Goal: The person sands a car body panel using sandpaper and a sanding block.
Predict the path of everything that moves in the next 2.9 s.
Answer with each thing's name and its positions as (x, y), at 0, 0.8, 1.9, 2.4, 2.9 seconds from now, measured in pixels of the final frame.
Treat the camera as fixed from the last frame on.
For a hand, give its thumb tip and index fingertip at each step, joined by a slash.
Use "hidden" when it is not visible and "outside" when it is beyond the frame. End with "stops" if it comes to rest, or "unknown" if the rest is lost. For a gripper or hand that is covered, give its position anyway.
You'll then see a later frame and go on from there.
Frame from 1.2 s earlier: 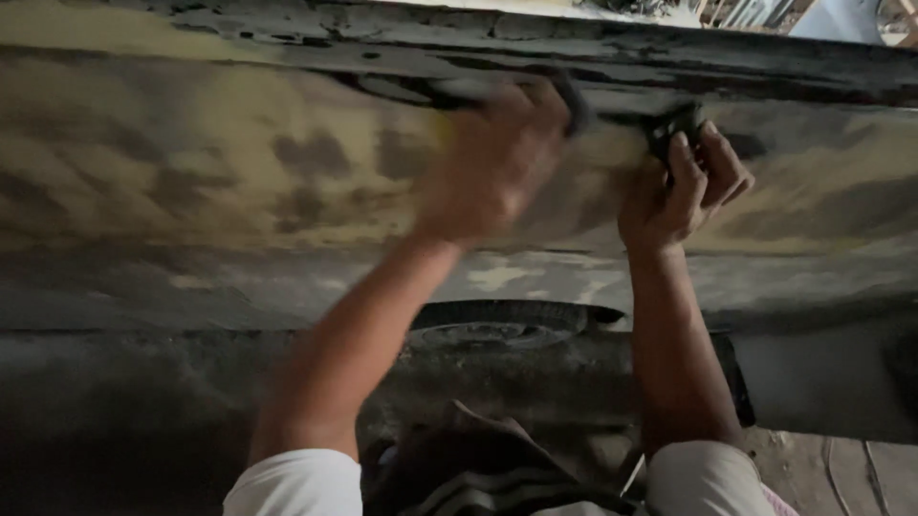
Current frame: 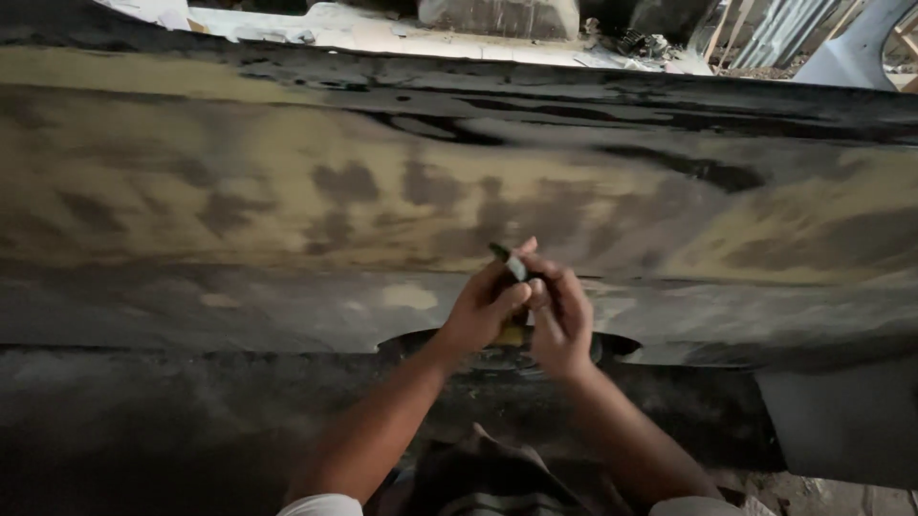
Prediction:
dark sandpaper-wrapped sanding block: (511, 264) (396, 283) (285, 197) (363, 243) hidden
yellow sponge: (511, 331) (411, 320) (467, 131) (458, 68) hidden
left hand: (523, 289)/(526, 244) (394, 289)/(397, 280) (284, 213)/(281, 183) (370, 256)/(387, 239) (402, 261)/(416, 241)
right hand: (541, 280)/(540, 262) (402, 321)/(431, 276) (416, 134)/(431, 102) (426, 72)/(444, 39) unknown

